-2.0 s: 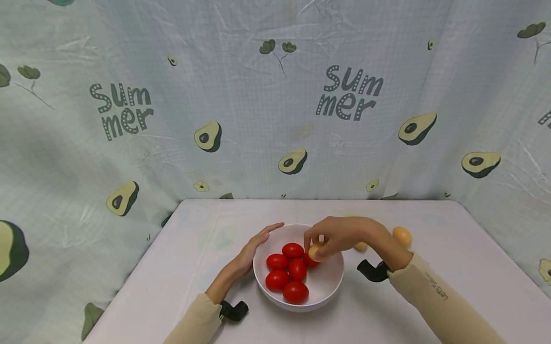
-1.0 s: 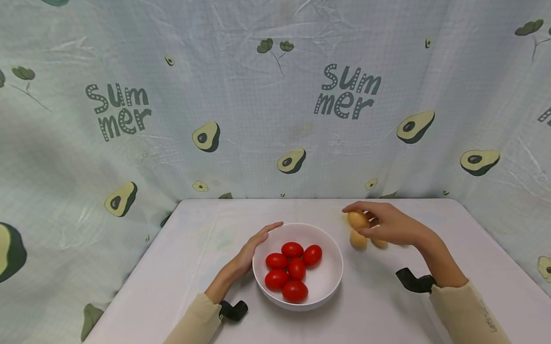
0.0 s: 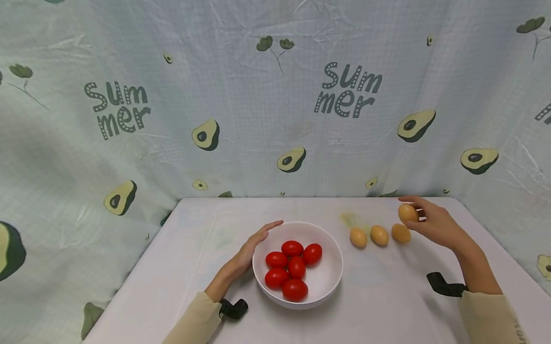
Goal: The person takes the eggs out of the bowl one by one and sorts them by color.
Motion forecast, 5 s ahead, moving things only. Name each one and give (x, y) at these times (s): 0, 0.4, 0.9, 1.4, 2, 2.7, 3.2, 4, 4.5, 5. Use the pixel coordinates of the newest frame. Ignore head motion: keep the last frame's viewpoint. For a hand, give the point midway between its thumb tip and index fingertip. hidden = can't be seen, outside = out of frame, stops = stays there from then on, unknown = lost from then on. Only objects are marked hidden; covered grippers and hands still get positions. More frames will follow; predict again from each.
yellow egg: (408, 214) (417, 218) (423, 230) (421, 233) stops
right hand: (396, 212) (409, 216) (418, 225) (417, 230) (418, 229) (418, 218) (389, 206) (340, 223) (303, 231) (280, 240)

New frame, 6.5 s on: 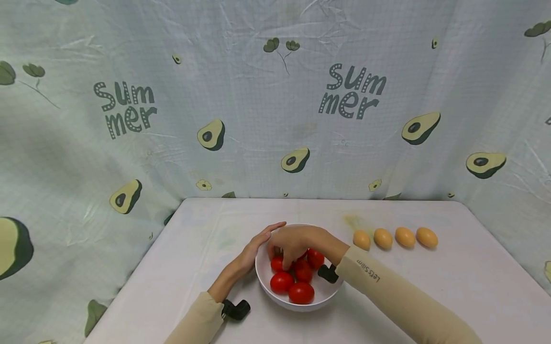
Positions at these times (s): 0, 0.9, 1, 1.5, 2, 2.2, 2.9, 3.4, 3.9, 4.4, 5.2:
red egg: (279, 264) (287, 248) (291, 245) (312, 235) (341, 233) (352, 234) (373, 247) (375, 263) (374, 270) stops
right hand: (274, 267) (280, 247) (284, 247) (304, 237) (333, 236) (343, 234) (365, 249) (365, 262) (365, 270) (366, 272) (369, 262)

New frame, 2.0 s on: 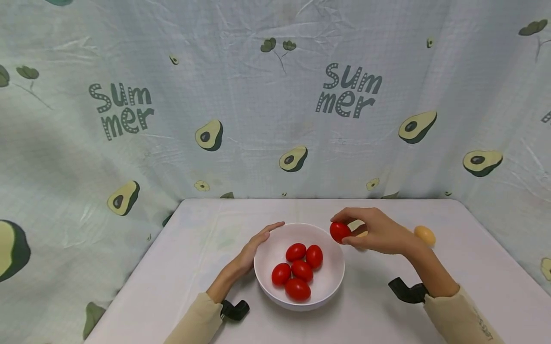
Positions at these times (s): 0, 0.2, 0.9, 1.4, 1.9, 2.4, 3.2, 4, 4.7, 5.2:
red egg: (340, 231) (351, 232) (372, 244) (374, 260) (372, 267) stops
right hand: (332, 234) (342, 232) (363, 246) (364, 259) (364, 267) (365, 269) (368, 259) (362, 242) (334, 238) (306, 233)

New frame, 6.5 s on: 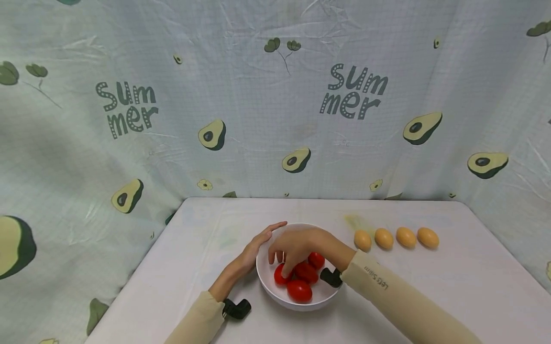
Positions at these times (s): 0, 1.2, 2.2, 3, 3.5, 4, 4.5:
red egg: (282, 274) (287, 255) (329, 243) (384, 243) (399, 251) (404, 258) (404, 265)
right hand: (274, 272) (281, 259) (318, 248) (373, 244) (388, 252) (394, 255) (395, 263)

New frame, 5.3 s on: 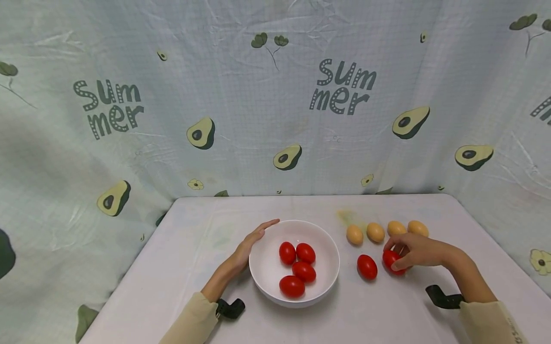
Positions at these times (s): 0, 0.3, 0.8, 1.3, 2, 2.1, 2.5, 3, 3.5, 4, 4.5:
right hand: (385, 261) (386, 262) (386, 261) (386, 260) (386, 259) (386, 259) (388, 257) (381, 243) (361, 231) (334, 225) (303, 229)

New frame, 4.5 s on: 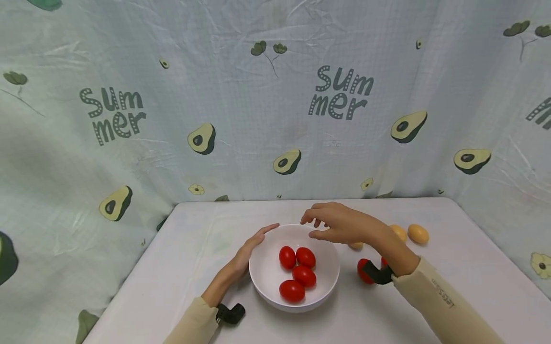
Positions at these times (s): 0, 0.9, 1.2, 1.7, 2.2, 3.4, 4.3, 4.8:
red egg: (288, 257) (288, 257) (288, 257) (285, 259) (285, 260) (287, 248) (312, 232) (335, 223)
right hand: (303, 233) (283, 247) (281, 251) (279, 257) (279, 263) (281, 253) (304, 236) (325, 226)

